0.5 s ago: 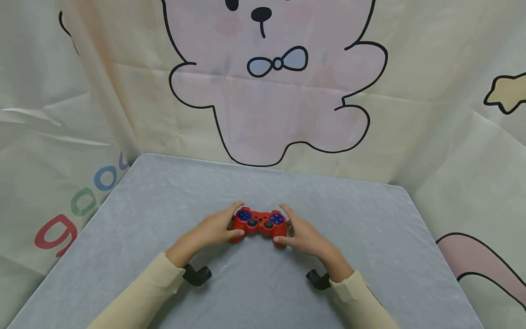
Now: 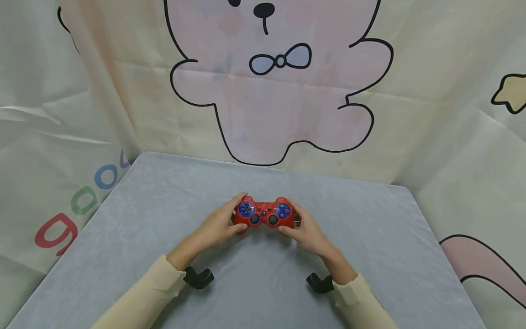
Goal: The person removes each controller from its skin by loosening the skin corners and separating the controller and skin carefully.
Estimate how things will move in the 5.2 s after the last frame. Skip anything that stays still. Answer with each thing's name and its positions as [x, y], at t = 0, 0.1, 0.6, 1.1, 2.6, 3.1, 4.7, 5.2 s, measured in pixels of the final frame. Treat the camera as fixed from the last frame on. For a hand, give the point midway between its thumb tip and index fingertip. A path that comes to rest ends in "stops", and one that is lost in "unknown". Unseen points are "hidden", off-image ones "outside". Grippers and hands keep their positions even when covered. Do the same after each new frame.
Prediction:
left hand: [250, 211] [252, 210] [254, 208] [251, 199] [254, 214] [247, 207] unknown

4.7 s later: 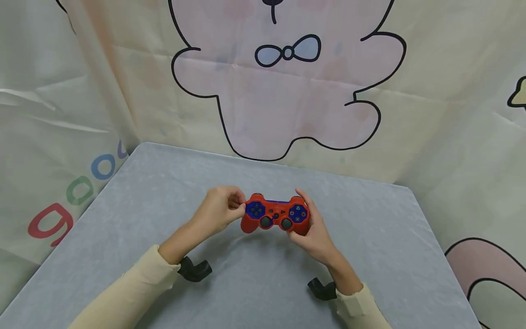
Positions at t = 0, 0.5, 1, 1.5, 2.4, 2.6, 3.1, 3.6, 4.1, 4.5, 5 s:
blue game controller: [277, 211] [273, 218] [274, 217] [274, 218] [274, 220] [275, 220] [277, 220] [278, 218] [278, 215] [283, 208] [289, 205]
red silicone controller skin: [276, 214] [273, 221] [273, 220] [273, 221] [273, 224] [274, 224] [275, 225] [275, 224] [277, 220] [281, 214] [285, 213]
right hand: [296, 212] [295, 215] [296, 215] [296, 216] [297, 216] [298, 216] [300, 216] [301, 213] [302, 210] [305, 206] [308, 205]

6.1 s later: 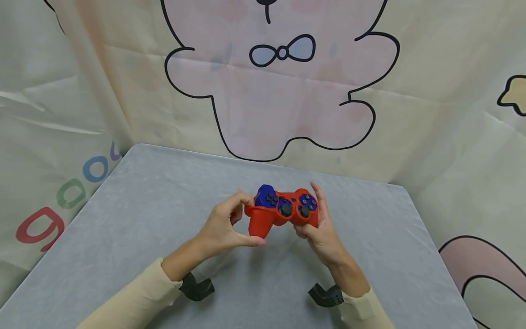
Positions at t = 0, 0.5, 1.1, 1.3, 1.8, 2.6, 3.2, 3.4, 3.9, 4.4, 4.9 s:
blue game controller: [286, 203] [283, 212] [282, 206] [283, 203] [279, 205] [278, 204] [272, 214] [269, 218] [267, 221] [264, 228] [268, 225]
red silicone controller skin: [283, 210] [283, 216] [281, 209] [282, 206] [279, 208] [278, 207] [272, 215] [269, 220] [267, 222] [265, 229] [268, 226]
left hand: [263, 228] [254, 228] [253, 210] [256, 208] [257, 209] [255, 206] [253, 195] [249, 198] [245, 203] [241, 210] [242, 210]
right hand: [309, 204] [310, 207] [308, 206] [308, 206] [305, 208] [304, 209] [300, 214] [298, 216] [293, 219] [290, 225] [293, 222]

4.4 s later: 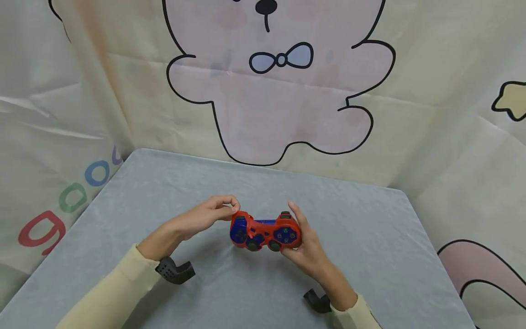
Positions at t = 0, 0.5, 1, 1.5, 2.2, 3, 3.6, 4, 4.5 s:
blue game controller: [264, 231] [267, 228] [266, 234] [262, 242] [265, 236] [275, 223] [285, 211] [289, 204] [284, 207]
red silicone controller skin: [265, 232] [267, 229] [266, 235] [263, 243] [265, 238] [275, 224] [284, 216] [287, 213] [281, 211]
left hand: [241, 213] [242, 213] [250, 216] [242, 233] [241, 230] [247, 223] [257, 221] [263, 214] [255, 202]
right hand: [289, 228] [293, 225] [292, 226] [288, 229] [287, 226] [297, 218] [307, 209] stops

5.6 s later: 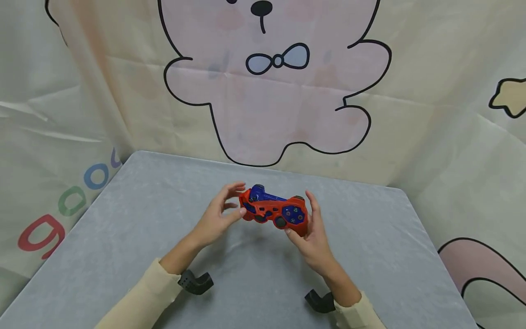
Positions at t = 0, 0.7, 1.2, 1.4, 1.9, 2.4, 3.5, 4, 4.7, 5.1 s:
blue game controller: [275, 207] [273, 206] [286, 205] [284, 206] [278, 210] [279, 210] [283, 209] [285, 209] [299, 202] [300, 202]
red silicone controller skin: [274, 211] [280, 214] [286, 217] [284, 218] [279, 222] [280, 222] [281, 221] [284, 223] [293, 208] [293, 207]
left hand: [252, 199] [294, 217] [295, 227] [290, 226] [281, 235] [282, 235] [291, 234] [301, 244] [303, 240] [310, 248]
right hand: [299, 212] [286, 218] [289, 218] [289, 219] [284, 223] [283, 224] [289, 222] [293, 221] [302, 213] [302, 212]

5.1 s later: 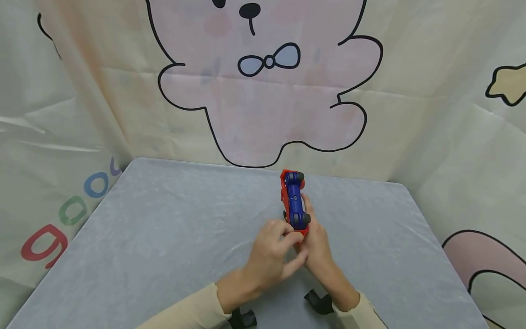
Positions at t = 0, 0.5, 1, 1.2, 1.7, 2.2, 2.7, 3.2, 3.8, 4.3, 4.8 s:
blue game controller: [296, 201] [294, 200] [292, 201] [286, 208] [285, 209] [282, 209] [280, 207] [288, 201] [283, 203] [285, 202] [276, 210]
red silicone controller skin: [288, 207] [288, 212] [289, 210] [283, 215] [281, 217] [280, 216] [279, 214] [286, 209] [281, 213] [284, 213] [277, 221]
left hand: [306, 246] [297, 240] [257, 197] [253, 191] [259, 205] [254, 210] [254, 211] [263, 208] [259, 221] [259, 220] [266, 219]
right hand: [299, 211] [288, 224] [298, 233] [297, 232] [292, 231] [292, 230] [292, 223] [299, 216] [298, 216] [298, 218] [288, 222]

